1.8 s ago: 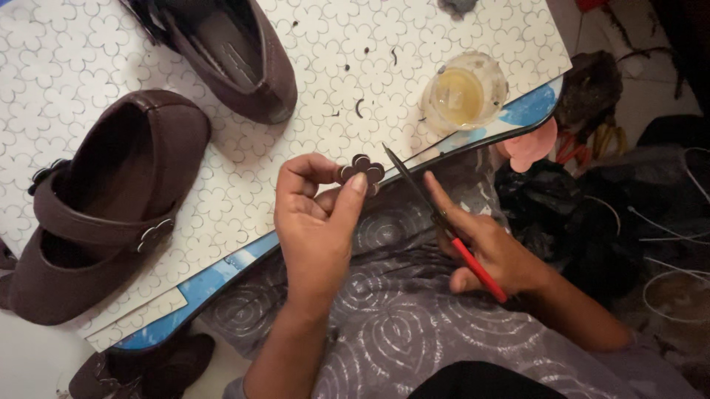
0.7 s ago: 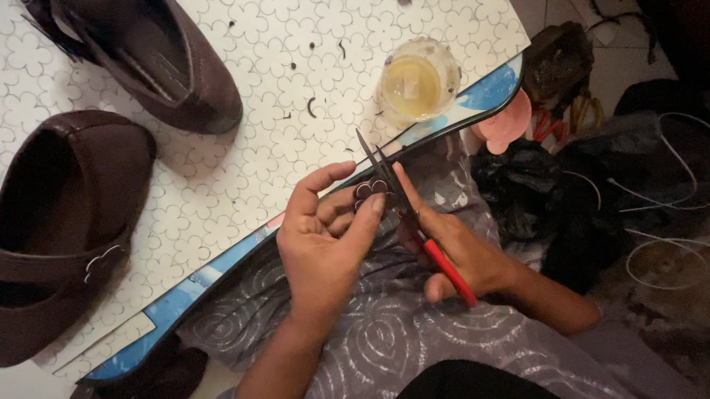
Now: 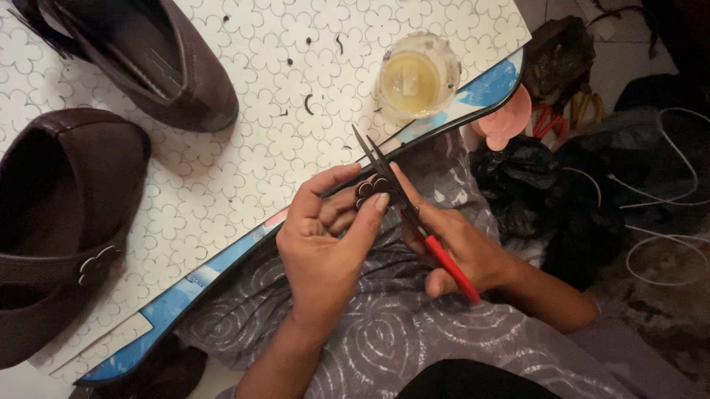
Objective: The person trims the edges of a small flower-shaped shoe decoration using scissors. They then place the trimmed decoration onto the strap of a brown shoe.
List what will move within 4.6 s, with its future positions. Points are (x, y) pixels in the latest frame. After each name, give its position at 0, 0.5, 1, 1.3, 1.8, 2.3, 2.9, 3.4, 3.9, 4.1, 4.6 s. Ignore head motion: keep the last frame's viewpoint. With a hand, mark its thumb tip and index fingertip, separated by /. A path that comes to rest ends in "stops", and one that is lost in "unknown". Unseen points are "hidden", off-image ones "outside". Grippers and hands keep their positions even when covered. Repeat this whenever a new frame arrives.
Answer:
red-handled scissors: (418, 225) (420, 225) (425, 228) (426, 228) (423, 229) (426, 229) stops
brown flower decoration: (374, 192) (372, 194) (367, 196) (366, 198) (373, 203) (379, 205) (376, 206) (370, 202) (367, 195) (368, 190) (372, 198)
left hand: (378, 203)/(353, 168) (375, 205)/(352, 168) (371, 204)/(352, 171) (370, 202)/(353, 168) (380, 208)/(354, 181) (386, 210)/(363, 187) (383, 212)/(361, 189) (378, 211)/(353, 186) (364, 200)/(341, 179) (361, 201)/(330, 169) (375, 208)/(347, 172)
right hand: (434, 295)/(399, 165) (441, 289)/(397, 169) (447, 296)/(398, 175) (448, 296)/(397, 177) (444, 300)/(400, 175) (451, 296)/(404, 173) (455, 296)/(402, 177) (452, 298)/(400, 181) (449, 302)/(399, 184) (447, 301)/(400, 180) (448, 299)/(401, 177)

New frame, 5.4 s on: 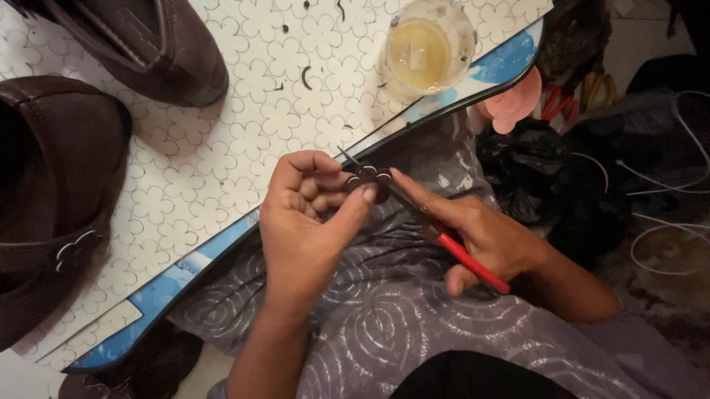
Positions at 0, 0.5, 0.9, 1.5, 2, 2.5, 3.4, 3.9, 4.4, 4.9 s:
red-handled scissors: (429, 224) (430, 220) (429, 218) (426, 212) (429, 198) (423, 201) (421, 202) (439, 225) (467, 209) (466, 203)
brown flower decoration: (369, 183) (373, 180) (377, 179) (387, 184) (355, 173) (339, 158) (339, 158) (300, 102) hidden hidden
left hand: (366, 192)/(337, 165) (372, 189)/(346, 160) (374, 187)/(352, 159) (391, 194)/(379, 172) (357, 177)/(351, 149) (298, 160)/(305, 115) (283, 162)/(303, 119) (307, 116)/(271, 63) outside outside
right hand: (449, 293)/(400, 169) (462, 288)/(402, 163) (460, 284)/(396, 163) (461, 277)/(395, 171) (450, 263)/(405, 171) (438, 265)/(401, 155) (436, 264)/(399, 155) (460, 292)/(410, 161) (503, 270)/(434, 204) (495, 262)/(430, 166)

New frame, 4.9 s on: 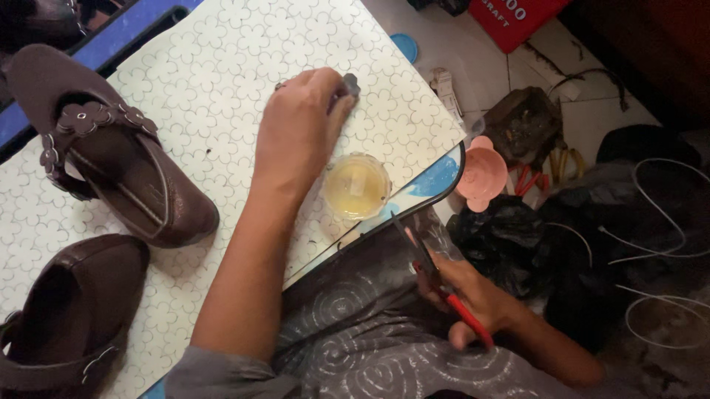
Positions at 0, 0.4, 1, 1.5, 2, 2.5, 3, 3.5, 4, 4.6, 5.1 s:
red-handled scissors: (442, 285) (431, 296) (391, 313) (383, 312) (381, 312) (381, 307) (385, 307) (386, 302) (391, 299) stops
brown flower decoration: (348, 88) (312, 215) (324, 290) (328, 291) (324, 286) (329, 282) (334, 283) (341, 280) stops
left hand: (351, 98)/(339, 87) (285, 215)/(289, 205) (330, 294)/(308, 276) (332, 295)/(300, 257) (324, 289)/(287, 254) (330, 286)/(285, 248) (335, 287)/(299, 246) (347, 286)/(316, 247) (350, 285)/(319, 247) (348, 286)/(317, 248) (342, 286)/(310, 246)
right hand: (467, 347)/(412, 248) (455, 359)/(400, 247) (401, 382)/(371, 254) (389, 388)/(366, 253) (387, 385)/(366, 254) (383, 377)/(367, 251) (388, 379)/(371, 249) (388, 375)/(368, 251) (396, 370)/(374, 252) (401, 371)/(375, 256) (405, 376)/(375, 257)

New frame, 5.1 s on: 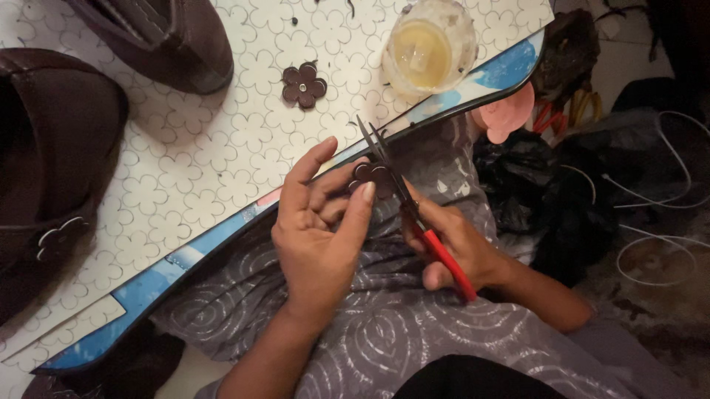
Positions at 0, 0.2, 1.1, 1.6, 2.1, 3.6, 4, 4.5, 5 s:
red-handled scissors: (417, 218) (417, 219) (421, 219) (423, 219) (424, 219) (422, 227) (424, 229) stops
brown flower decoration: (371, 181) (368, 181) (369, 183) (372, 185) (374, 185) (361, 184) stops
left hand: (366, 193)/(330, 143) (362, 192)/(326, 141) (379, 194)/(326, 133) (384, 198)/(340, 139) (385, 199)/(345, 140) (361, 196)/(321, 140) (357, 194)/(320, 140) stops
right hand: (436, 287)/(392, 173) (434, 290)/(391, 174) (435, 288)/(397, 171) (436, 288)/(401, 160) (435, 285)/(396, 168) (439, 299)/(396, 179) (440, 299)/(397, 181) (447, 300)/(398, 186) (447, 298)/(397, 187)

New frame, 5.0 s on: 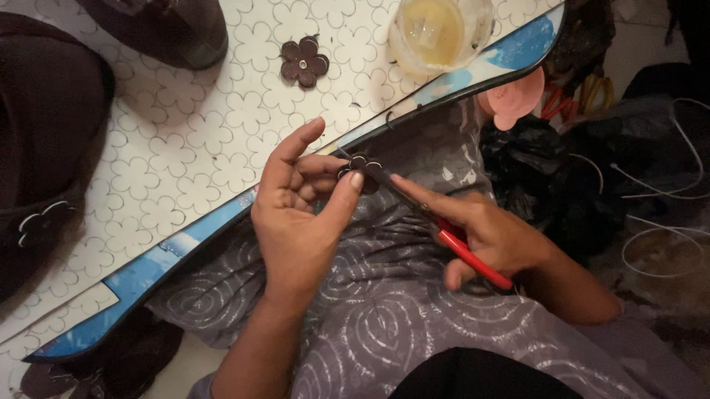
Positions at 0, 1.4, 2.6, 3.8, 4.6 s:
brown flower decoration: (361, 174) (387, 179) (392, 176) (379, 181) (378, 183)
left hand: (355, 179)/(318, 125) (385, 189)/(360, 142) (391, 187)/(382, 150) (378, 188)/(376, 159) (376, 190)/(370, 161)
right hand: (450, 288)/(400, 174) (462, 276)/(397, 205) (457, 278)/(400, 171) (447, 277)/(399, 158) (445, 285)/(404, 160)

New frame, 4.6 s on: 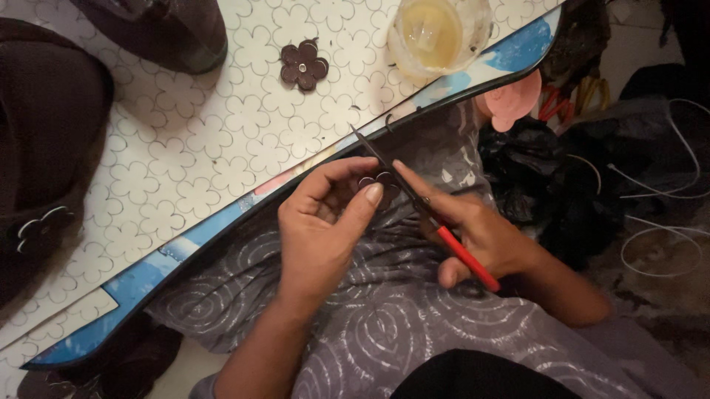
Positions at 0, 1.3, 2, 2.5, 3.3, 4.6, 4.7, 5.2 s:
red-handled scissors: (429, 215) (448, 205) (467, 148) (471, 144) (404, 216) stops
brown flower decoration: (377, 185) (366, 182) (379, 195) (367, 186) (343, 174) (351, 174) stops
left hand: (375, 193)/(370, 163) (368, 194)/(340, 140) (373, 209)/(341, 145) (363, 201)/(345, 179) (346, 190)/(325, 167) (352, 188)/(332, 166) stops
right hand: (445, 287)/(403, 163) (470, 280)/(424, 154) (412, 203)/(476, 91) (400, 193)/(463, 87) (410, 281)/(383, 161) (409, 288)/(378, 165) (409, 288)/(378, 167) (414, 287)/(381, 170)

